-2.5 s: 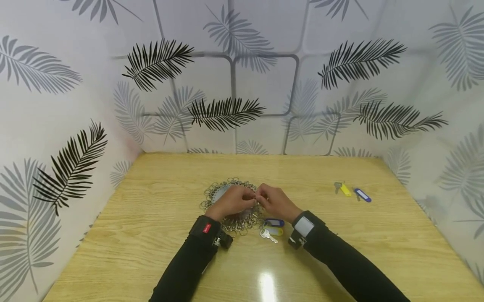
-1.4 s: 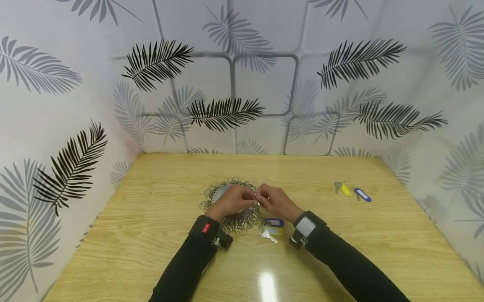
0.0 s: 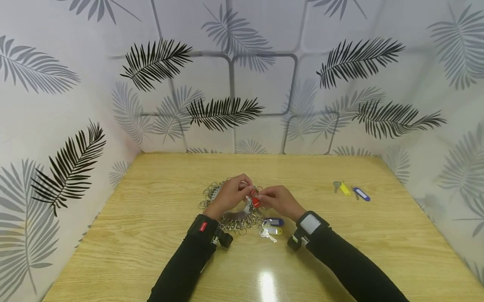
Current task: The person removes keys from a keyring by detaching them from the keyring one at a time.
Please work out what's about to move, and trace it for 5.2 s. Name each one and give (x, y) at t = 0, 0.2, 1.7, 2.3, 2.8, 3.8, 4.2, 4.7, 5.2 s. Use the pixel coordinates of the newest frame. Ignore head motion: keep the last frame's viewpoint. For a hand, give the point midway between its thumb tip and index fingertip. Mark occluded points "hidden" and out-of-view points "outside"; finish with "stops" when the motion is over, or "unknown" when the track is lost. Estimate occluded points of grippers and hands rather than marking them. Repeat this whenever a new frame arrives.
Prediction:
metal key organizer disc with wire rings: (231, 206) (232, 206) (234, 205) (233, 206) (232, 201) (235, 185) stops
key with red tag: (255, 201) (255, 201) (325, 186) stops
key with blue tag: (272, 222) (272, 222) (272, 222) (272, 222) (272, 222) hidden hidden (273, 198) (267, 194)
key with yellow tag: (271, 232) (271, 232) (271, 232) (271, 232) (271, 232) (271, 211) (269, 206) stops
left hand: (253, 185) (254, 186) (257, 184) (252, 185) (250, 220) (250, 207) (253, 198) (255, 197) (260, 187)
right hand: (257, 195) (258, 195) (323, 182) (317, 177) (269, 211) (267, 199) (266, 194) (270, 186) (260, 183)

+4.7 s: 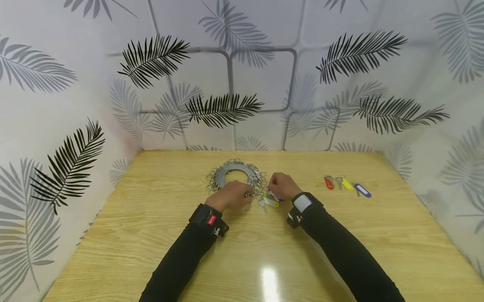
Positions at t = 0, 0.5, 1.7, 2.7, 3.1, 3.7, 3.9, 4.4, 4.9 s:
left hand: (254, 194) (260, 184) stops
right hand: (270, 183) (260, 180) stops

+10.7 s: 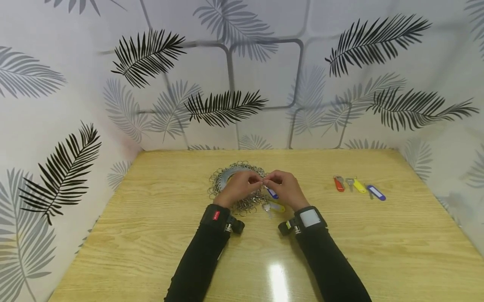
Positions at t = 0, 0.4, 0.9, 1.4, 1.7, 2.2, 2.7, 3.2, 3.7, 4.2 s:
key with blue tag: (271, 192) (264, 184) (282, 182) (324, 180) stops
left hand: (263, 182) (258, 173) (261, 172) (263, 173) (261, 172) (257, 172) (257, 175) (261, 185) stops
right hand: (264, 178) (264, 178) (284, 176) (323, 176) (326, 180) (275, 194) (272, 193) (262, 182) (259, 180) (261, 178)

